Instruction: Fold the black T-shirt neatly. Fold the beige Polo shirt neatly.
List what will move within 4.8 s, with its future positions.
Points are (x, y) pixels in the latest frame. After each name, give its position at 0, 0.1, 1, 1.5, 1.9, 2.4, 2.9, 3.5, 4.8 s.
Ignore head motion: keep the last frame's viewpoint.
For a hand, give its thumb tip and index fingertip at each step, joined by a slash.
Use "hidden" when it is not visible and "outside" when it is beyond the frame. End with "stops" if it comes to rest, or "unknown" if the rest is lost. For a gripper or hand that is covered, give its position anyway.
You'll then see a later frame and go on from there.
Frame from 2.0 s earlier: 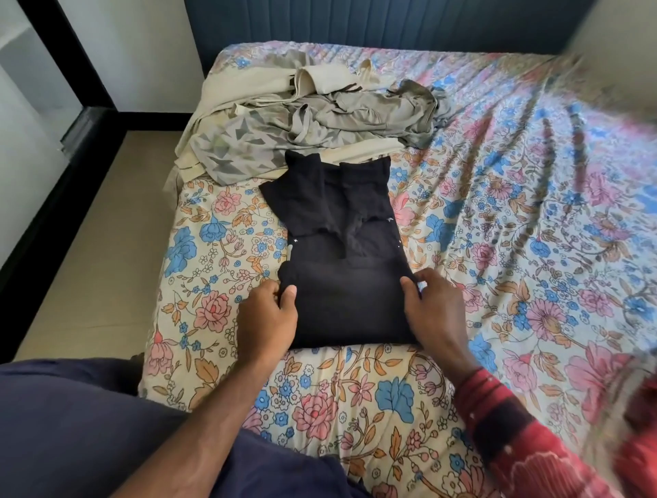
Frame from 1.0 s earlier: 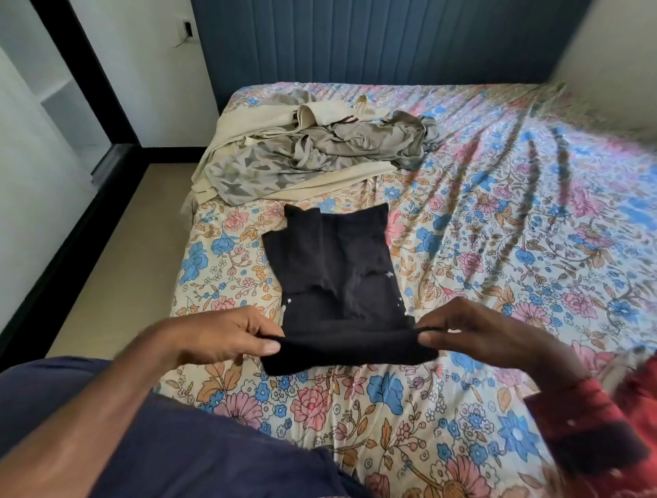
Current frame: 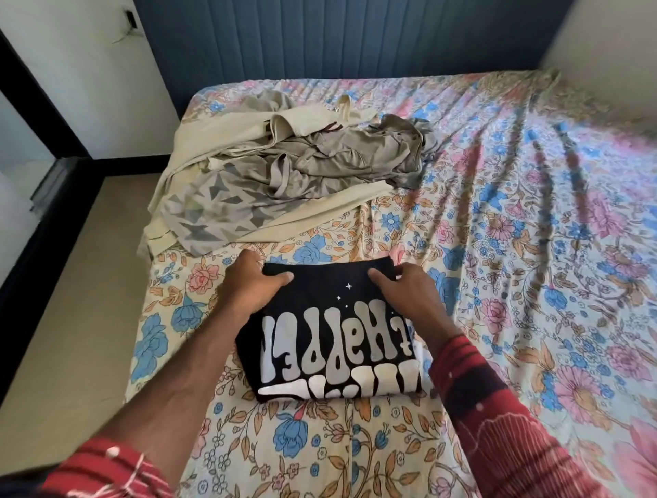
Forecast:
black printed T-shirt: (331, 334) (331, 332) (315, 364) (322, 366) (426, 402) (453, 445) (442, 442) outside hidden
left hand: (288, 276)/(264, 267) (287, 285)/(277, 276) (205, 367)/(216, 340) (287, 366)/(271, 363) (384, 353)/(387, 303) (382, 339)/(352, 349) (405, 392)/(395, 377) outside (310, 241)/(303, 249)
right hand: (373, 271)/(387, 281) (373, 275)/(378, 282) (332, 474)/(322, 449) (342, 306)/(353, 315) (481, 456)/(482, 429) (549, 457)/(563, 457) (493, 420)/(494, 410) outside (351, 222)/(360, 226)

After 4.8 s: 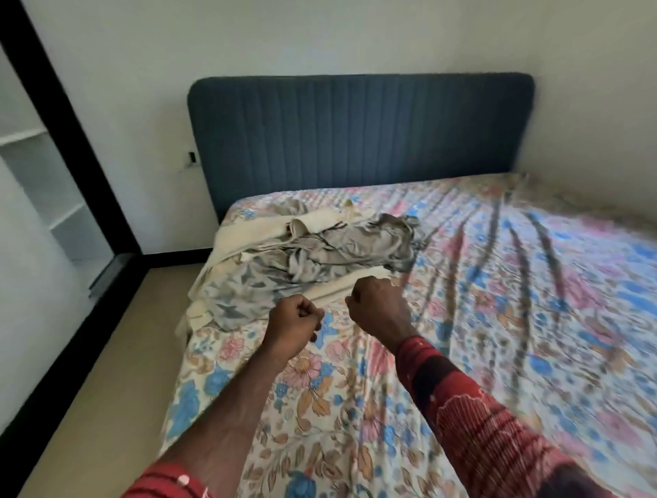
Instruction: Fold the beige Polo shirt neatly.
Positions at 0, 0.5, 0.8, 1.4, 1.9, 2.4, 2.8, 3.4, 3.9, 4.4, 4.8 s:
beige polo shirt: (344, 249) (344, 249) (334, 248) (311, 304) (297, 351) (298, 432) (295, 433) (286, 439) (292, 440) (291, 437) (287, 437)
left hand: (315, 312)/(310, 319) (279, 295)/(277, 299) (281, 284)/(281, 286) (308, 319)/(288, 310) (258, 414)/(255, 372) (294, 408)/(284, 379) (291, 487)/(295, 457) (293, 482)/(308, 472) outside/(313, 484) (303, 476)/(306, 473) outside
right hand: (347, 297)/(354, 300) (299, 272)/(305, 264) (338, 253)/(339, 252) (298, 397)/(296, 401) (336, 387)/(345, 392) (337, 433)/(337, 415) (363, 454)/(353, 458) outside outside outside outside

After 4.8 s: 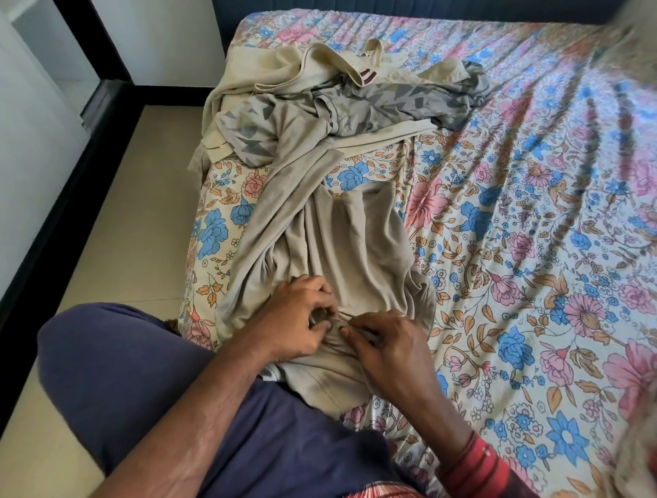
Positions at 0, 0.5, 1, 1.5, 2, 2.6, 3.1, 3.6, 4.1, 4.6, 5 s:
beige polo shirt: (326, 269) (326, 270) (324, 270) (324, 269) (327, 276) (332, 277) (332, 276) (332, 277) (329, 278) stops
left hand: (332, 326)/(339, 319) (330, 333)/(331, 326) (346, 325)/(343, 314) (338, 326)/(343, 310) (366, 354)/(369, 346) (373, 346)/(377, 339) (377, 341)/(376, 335) (379, 342)/(374, 336) (404, 368)/(385, 349) (398, 367)/(401, 361) (409, 348)/(410, 344)
right hand: (344, 327)/(346, 329) (341, 333)/(346, 334) (355, 328)/(360, 331) (346, 325)/(363, 325) (394, 339)/(413, 366) (407, 327)/(398, 328) (383, 346)/(384, 334) (389, 345)/(384, 334) (414, 335)/(391, 344) (420, 351)/(408, 343) (417, 348)/(411, 362)

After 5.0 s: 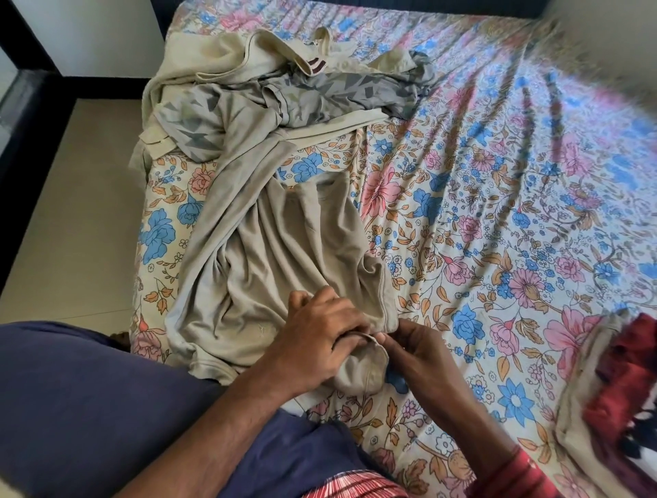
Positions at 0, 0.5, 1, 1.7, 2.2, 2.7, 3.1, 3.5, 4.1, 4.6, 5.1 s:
beige polo shirt: (285, 277) (285, 280) (284, 279) (283, 276) (283, 278) (249, 273) (202, 33) outside outside outside outside
left hand: (367, 335)/(368, 331) (365, 338)/(368, 335) (361, 342)/(359, 339) (350, 326)/(333, 317) (363, 389)/(383, 360) (203, 237)/(237, 225) outside unknown
right hand: (375, 334)/(371, 348) (378, 344)/(370, 353) (371, 348)/(365, 349) (380, 331)/(370, 328) (381, 287)/(363, 274) (341, 228)/(330, 222) outside unknown

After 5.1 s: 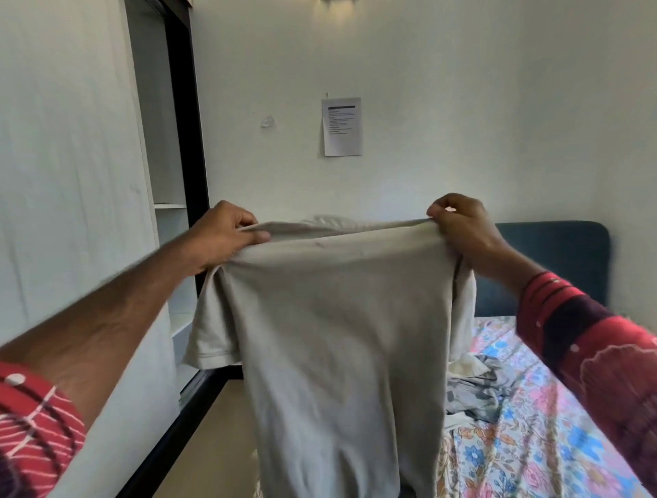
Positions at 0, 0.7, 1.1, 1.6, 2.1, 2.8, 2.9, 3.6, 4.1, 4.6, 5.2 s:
beige polo shirt: (344, 354) (353, 326) (392, 321) (477, 454) outside outside outside outside outside outside outside
left hand: (269, 236)/(263, 242) (254, 214)/(235, 179) (267, 186)/(211, 104) (302, 274)/(290, 210) (336, 451)/(333, 417) (328, 473)/(309, 464) (297, 489)/(287, 489) (280, 455)/(281, 460) (277, 472)/(257, 476) outside outside
right hand: (434, 216)/(425, 218) (459, 203)/(460, 174) (525, 169)/(569, 94) (581, 262)/(603, 197) (484, 444)/(481, 429) (512, 466)/(541, 480) (525, 475)/(553, 492) (543, 467)/(547, 477) (578, 494)/outside outside outside

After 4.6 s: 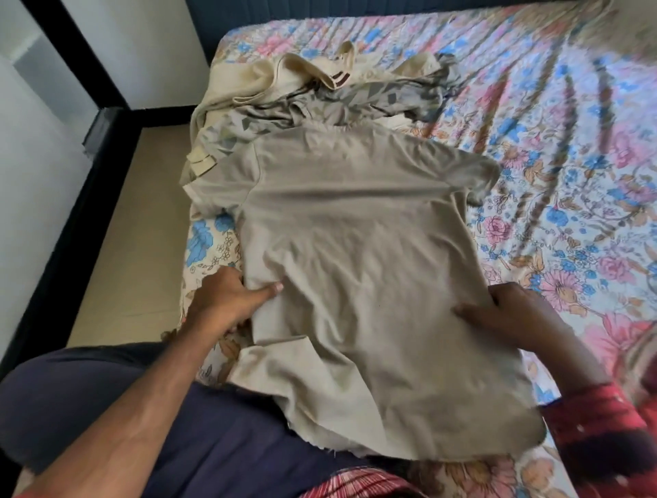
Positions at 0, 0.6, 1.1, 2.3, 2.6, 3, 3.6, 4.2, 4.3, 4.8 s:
beige polo shirt: (368, 282) (376, 299) (380, 317) (352, 230) (373, 224) (368, 266) (392, 291) (399, 287) (405, 290) (406, 290)
left hand: (285, 285)/(263, 297) (260, 363)/(258, 346) (241, 408)/(195, 414) (249, 332)/(245, 329) (319, 309)/(316, 307) (349, 387)/(335, 336) (436, 398)/(409, 361) (541, 342)/(483, 320) (545, 347)/(489, 321) (483, 345)/(477, 353)
right hand: (457, 309)/(487, 320) (523, 363)/(517, 356) (534, 425)/(554, 382) (213, 168)/(212, 165) (332, 131)/(333, 145) (351, 166)/(359, 152) (386, 161)/(389, 159) (474, 172)/(477, 181) (470, 181)/(471, 185) (474, 139)/(472, 144)

